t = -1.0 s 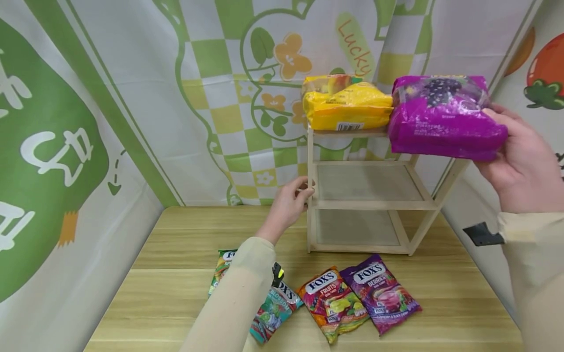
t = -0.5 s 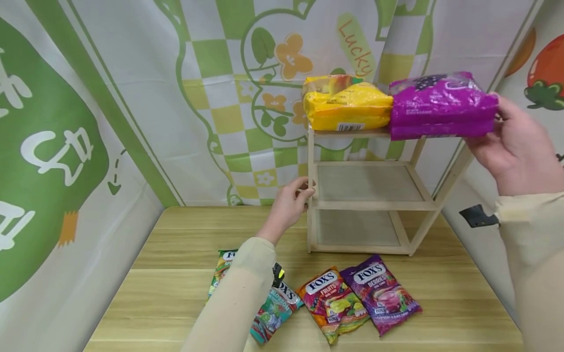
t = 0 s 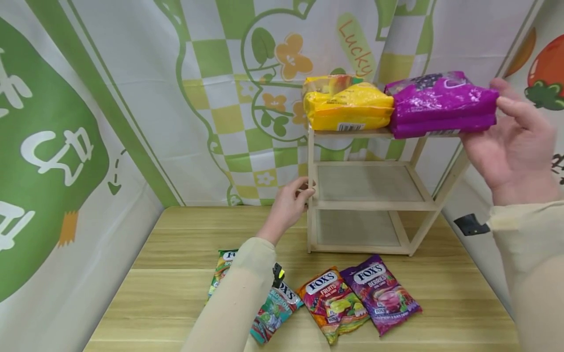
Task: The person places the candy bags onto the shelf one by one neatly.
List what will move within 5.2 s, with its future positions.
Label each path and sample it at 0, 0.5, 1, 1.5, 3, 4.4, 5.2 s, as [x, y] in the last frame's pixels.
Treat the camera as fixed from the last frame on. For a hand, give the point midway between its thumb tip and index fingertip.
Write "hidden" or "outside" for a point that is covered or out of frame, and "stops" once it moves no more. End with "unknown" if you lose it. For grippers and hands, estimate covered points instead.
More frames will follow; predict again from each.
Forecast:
large purple grape candy bag: [441, 105] [440, 106] [439, 108] [431, 108] [424, 103] [434, 104] [434, 104]
right hand: [483, 94] [460, 105] [460, 108] [442, 113] [430, 109] [436, 157] [429, 180]

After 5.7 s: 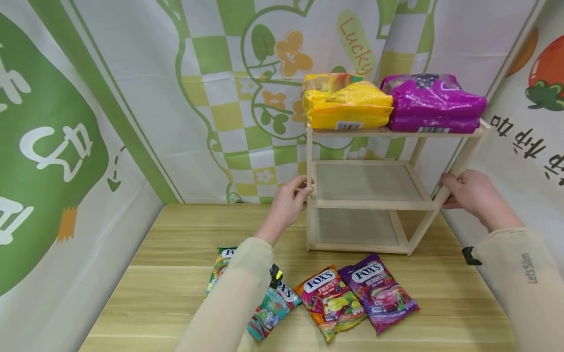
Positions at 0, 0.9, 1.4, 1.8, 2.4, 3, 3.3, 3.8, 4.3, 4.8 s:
green Fox's candy bag: [222, 267] [222, 267] [222, 267] [222, 267] [230, 271] [235, 269] [238, 267] [243, 265] [247, 264] [257, 263]
left hand: [303, 182] [267, 200] [235, 221] [217, 241] [216, 266] [217, 271] [220, 268] [223, 264] [223, 258] [232, 253]

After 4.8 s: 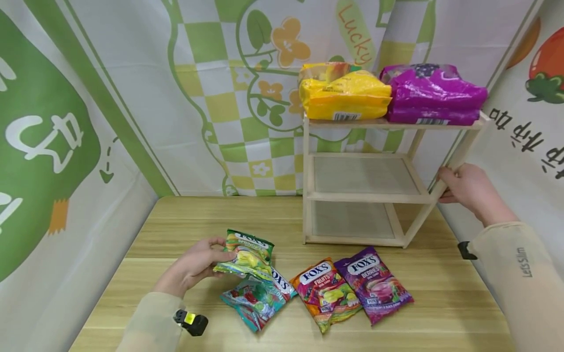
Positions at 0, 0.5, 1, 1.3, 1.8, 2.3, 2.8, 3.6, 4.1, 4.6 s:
green Fox's candy bag: [247, 256] [254, 254] [265, 251] [272, 250] [283, 249] [296, 246] [317, 238] [331, 226] [336, 222] [339, 218]
left hand: [227, 246] [233, 245] [243, 242] [249, 239] [258, 238] [270, 237] [289, 229] [303, 218] [308, 214] [312, 210]

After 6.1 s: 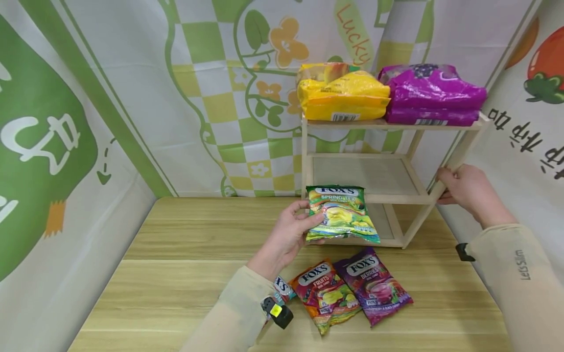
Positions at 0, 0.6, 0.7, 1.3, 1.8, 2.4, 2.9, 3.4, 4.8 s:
green Fox's candy bag: [339, 214] [339, 210] [339, 208] [338, 204] [337, 200] stops
left hand: [312, 209] [310, 206] [310, 206] [304, 204] [302, 203] [310, 208] [309, 208] [309, 209] [315, 214]

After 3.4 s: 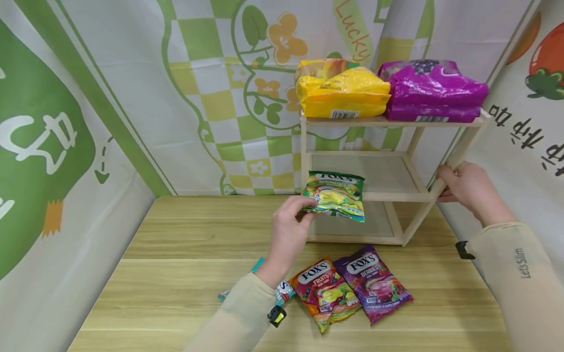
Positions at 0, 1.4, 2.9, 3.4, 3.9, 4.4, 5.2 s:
green Fox's candy bag: [335, 195] [337, 196] [336, 188] [335, 186] [334, 183] [335, 181] [335, 178]
left hand: [309, 208] [315, 213] [320, 204] [320, 201] [319, 199] stops

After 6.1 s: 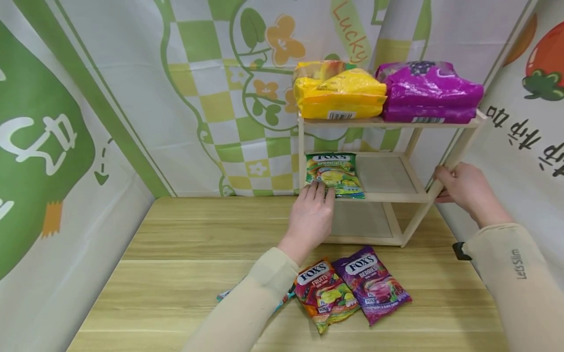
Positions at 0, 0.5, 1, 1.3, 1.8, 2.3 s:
left hand: [320, 195] [320, 194] [320, 195] [321, 191] [296, 171] [296, 165]

